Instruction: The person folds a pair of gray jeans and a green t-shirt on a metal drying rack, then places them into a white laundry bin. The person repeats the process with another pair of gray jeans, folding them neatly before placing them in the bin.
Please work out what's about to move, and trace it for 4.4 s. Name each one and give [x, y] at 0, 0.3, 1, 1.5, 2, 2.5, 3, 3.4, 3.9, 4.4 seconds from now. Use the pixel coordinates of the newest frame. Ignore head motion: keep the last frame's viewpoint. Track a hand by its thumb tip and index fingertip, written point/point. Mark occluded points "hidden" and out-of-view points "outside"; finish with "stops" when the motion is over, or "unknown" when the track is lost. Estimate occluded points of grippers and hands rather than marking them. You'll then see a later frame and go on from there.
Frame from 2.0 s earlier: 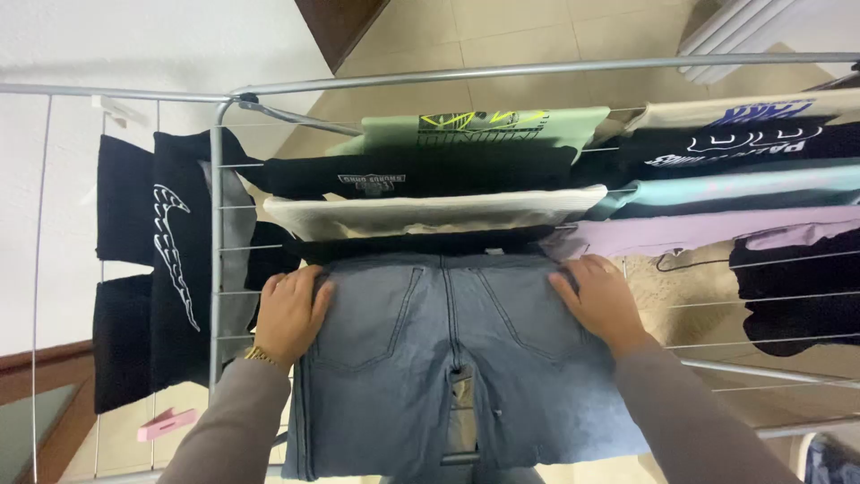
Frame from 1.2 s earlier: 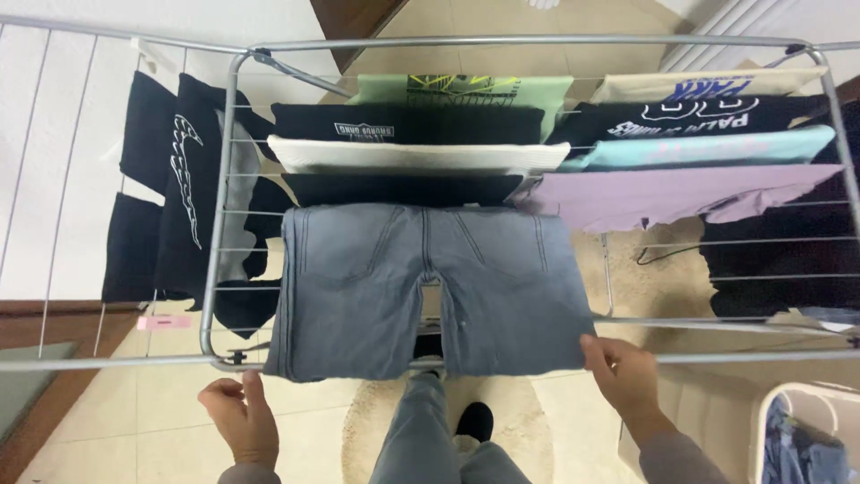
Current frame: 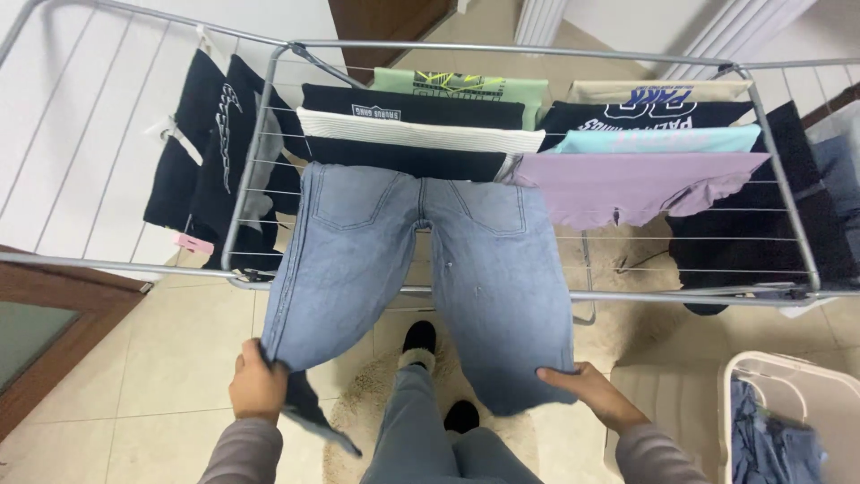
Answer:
gray-blue jeans: [423, 218] [421, 215] [424, 201] [428, 195] [443, 181] [431, 165] [445, 183] [452, 203] [455, 229] [456, 219]
left hand: [277, 367]/[260, 346] [248, 392]/[253, 381] [235, 426]/[239, 428] [91, 388]/[117, 331] outside [74, 98]/[80, 75] [203, 164]/[229, 165] [285, 250]/[288, 247] [289, 359]/[285, 357] [248, 413]/[268, 396]
right hand: [538, 373]/[535, 376] [552, 399]/[540, 400] [582, 427]/[571, 426] [687, 350]/[688, 338] [786, 196]/[730, 111] [671, 161]/[647, 127] [581, 221]/[562, 211] [568, 272]/[549, 271] [541, 354]/[532, 341] [563, 362]/[554, 347]

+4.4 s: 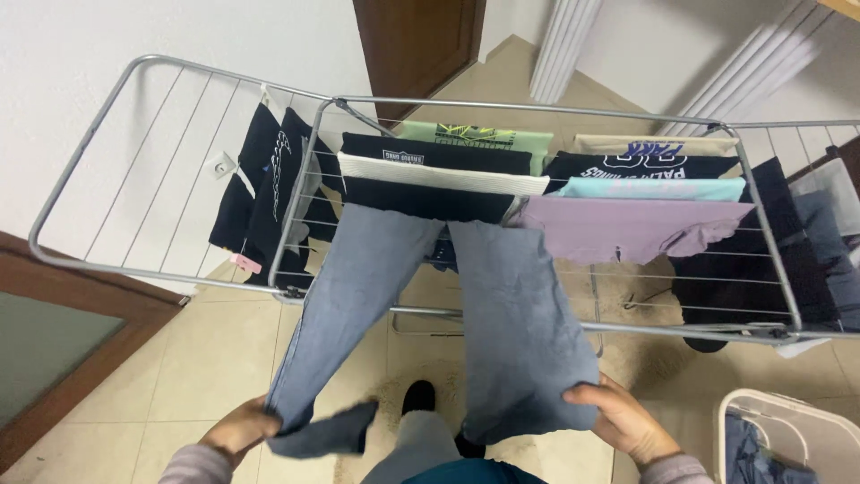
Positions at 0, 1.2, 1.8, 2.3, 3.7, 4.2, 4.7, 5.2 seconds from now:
gray-blue jeans: [470, 262] [445, 228] [445, 288] [450, 304] [454, 282] [454, 282] [460, 262] [470, 261]
left hand: [273, 433]/[291, 418] [278, 195]/[308, 197] [289, 348]/[308, 349] [295, 451]/[304, 448] [371, 400]/[380, 396] [395, 334]/[413, 322] [428, 299]/[451, 278] [446, 305]/[469, 267]
right hand: [565, 398]/[557, 383] [576, 222]/[559, 206] [515, 357]/[504, 345] [497, 452]/[488, 422] [532, 405]/[524, 400] [533, 349]/[529, 334] [531, 312]/[513, 290] [507, 322]/[486, 284]

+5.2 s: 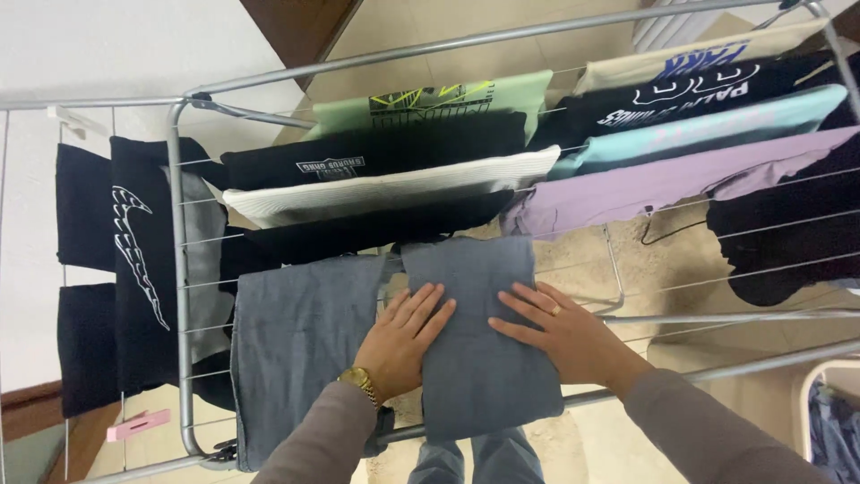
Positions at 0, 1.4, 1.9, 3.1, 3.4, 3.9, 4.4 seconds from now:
left hand: [436, 353]/[459, 302] [426, 312]/[439, 267] [418, 350]/[435, 297] [418, 326]/[454, 294] [413, 298]/[439, 273] [415, 307]/[438, 270] [435, 388]/[462, 341]
right hand: [526, 361]/[488, 323] [532, 298]/[504, 259] [546, 337]/[511, 291] [539, 315]/[502, 294] [534, 284]/[501, 269] [534, 299]/[505, 269] [559, 373]/[516, 340]

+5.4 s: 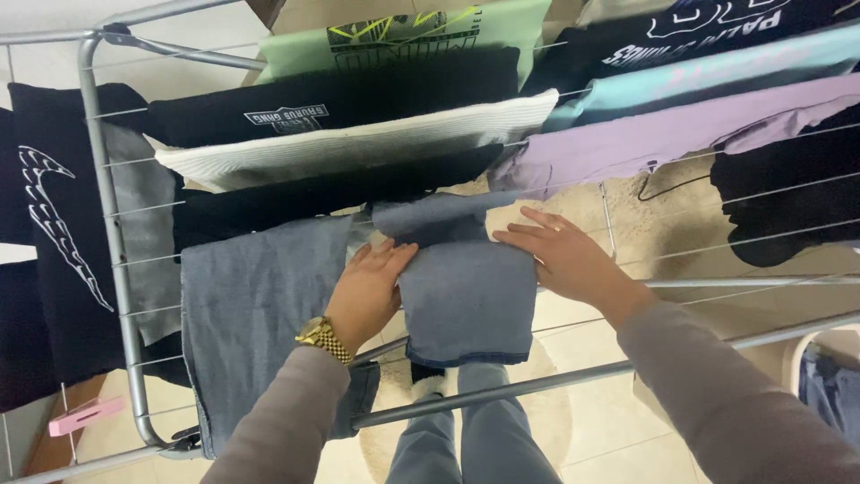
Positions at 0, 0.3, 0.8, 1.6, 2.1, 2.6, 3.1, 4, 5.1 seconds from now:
gray-blue jeans: [433, 249] [433, 241] [430, 228] [407, 213] [407, 217] [405, 217] [399, 201] [401, 218] [330, 243]
left hand: [395, 288]/[417, 246] [400, 304]/[428, 256] [421, 294]/[422, 241] [438, 278]/[440, 247] [441, 283]/[430, 244] [435, 283]/[424, 247] [428, 284]/[416, 247] [378, 275]/[378, 249] [222, 322]/[244, 270]
right hand: [532, 261]/[497, 237] [530, 282]/[493, 243] [525, 269]/[505, 235] [484, 232]/[499, 215] [491, 233]/[495, 220] [472, 227]/[466, 227] [455, 198]/[462, 193] [453, 223]/[455, 205] [352, 326]/[299, 309]

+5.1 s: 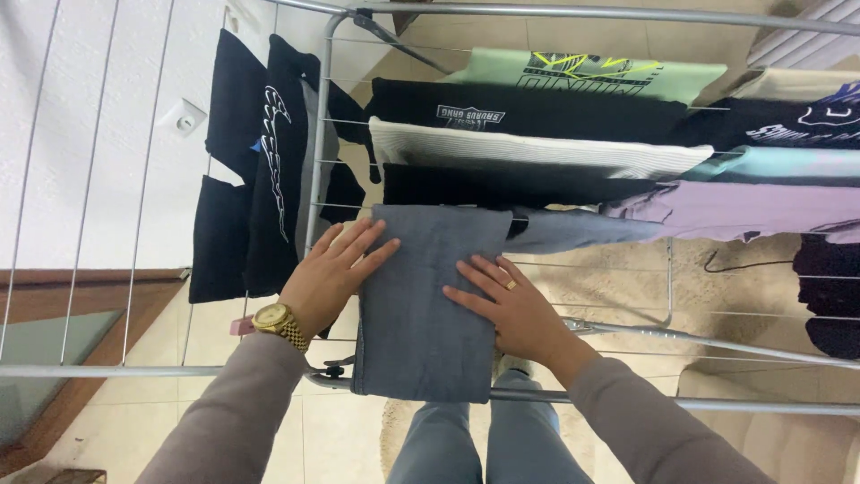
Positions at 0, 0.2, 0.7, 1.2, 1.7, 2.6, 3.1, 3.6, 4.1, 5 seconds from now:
gray-blue jeans: [477, 239] [478, 240] [480, 233] [461, 230] [471, 240] [472, 244] [476, 238] stops
left hand: [351, 283]/[398, 242] [366, 280]/[405, 246] [365, 255]/[389, 244] [380, 278]/[390, 232] [372, 299]/[398, 248] [379, 315]/[410, 276] [381, 262]/[399, 245] [376, 332]/[412, 293] [378, 316]/[406, 282] [384, 335]/[412, 299]
right hand: [476, 317]/[442, 289] [466, 318]/[444, 287] [480, 282]/[460, 253] [479, 279]/[466, 239] [505, 317]/[468, 262] [487, 322]/[466, 289] [497, 275]/[472, 255] [501, 332]/[463, 311] [493, 313]/[465, 289] [499, 333]/[462, 316]

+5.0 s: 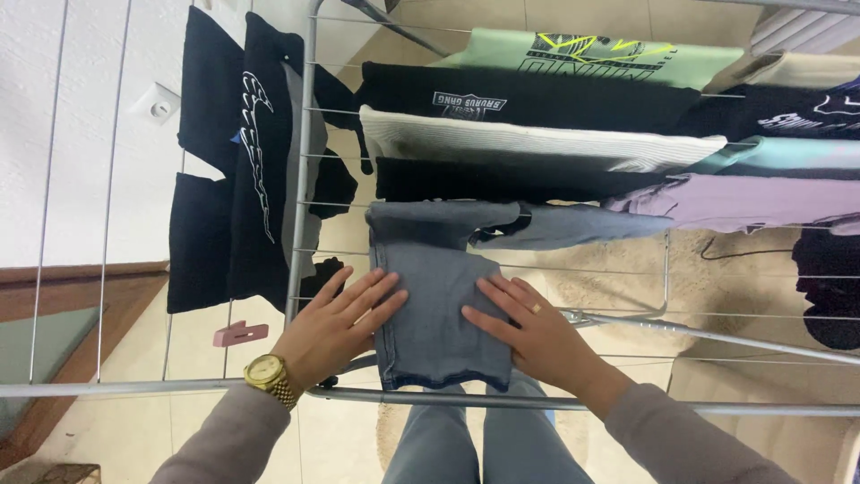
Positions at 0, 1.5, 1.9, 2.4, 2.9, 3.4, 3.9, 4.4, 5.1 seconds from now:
gray-blue jeans: [470, 226] [487, 218] [505, 229] [509, 230] [485, 229] [480, 226] [492, 219] [482, 224] [469, 223]
left hand: [377, 331]/[407, 294] [379, 248]/[369, 213] [375, 241]/[366, 225] [380, 233]/[375, 225] [346, 231]/[342, 229] [351, 225]/[334, 219] [456, 242]/[444, 205] [434, 234]/[426, 205] [442, 255]/[417, 197]
right hand: [498, 327]/[460, 310] [463, 255]/[471, 232] [497, 243]/[505, 245] [499, 244]/[511, 237] [472, 246]/[478, 230] [500, 255]/[493, 247] [551, 249]/[567, 213] [517, 249]/[517, 220] [497, 255]/[501, 215]

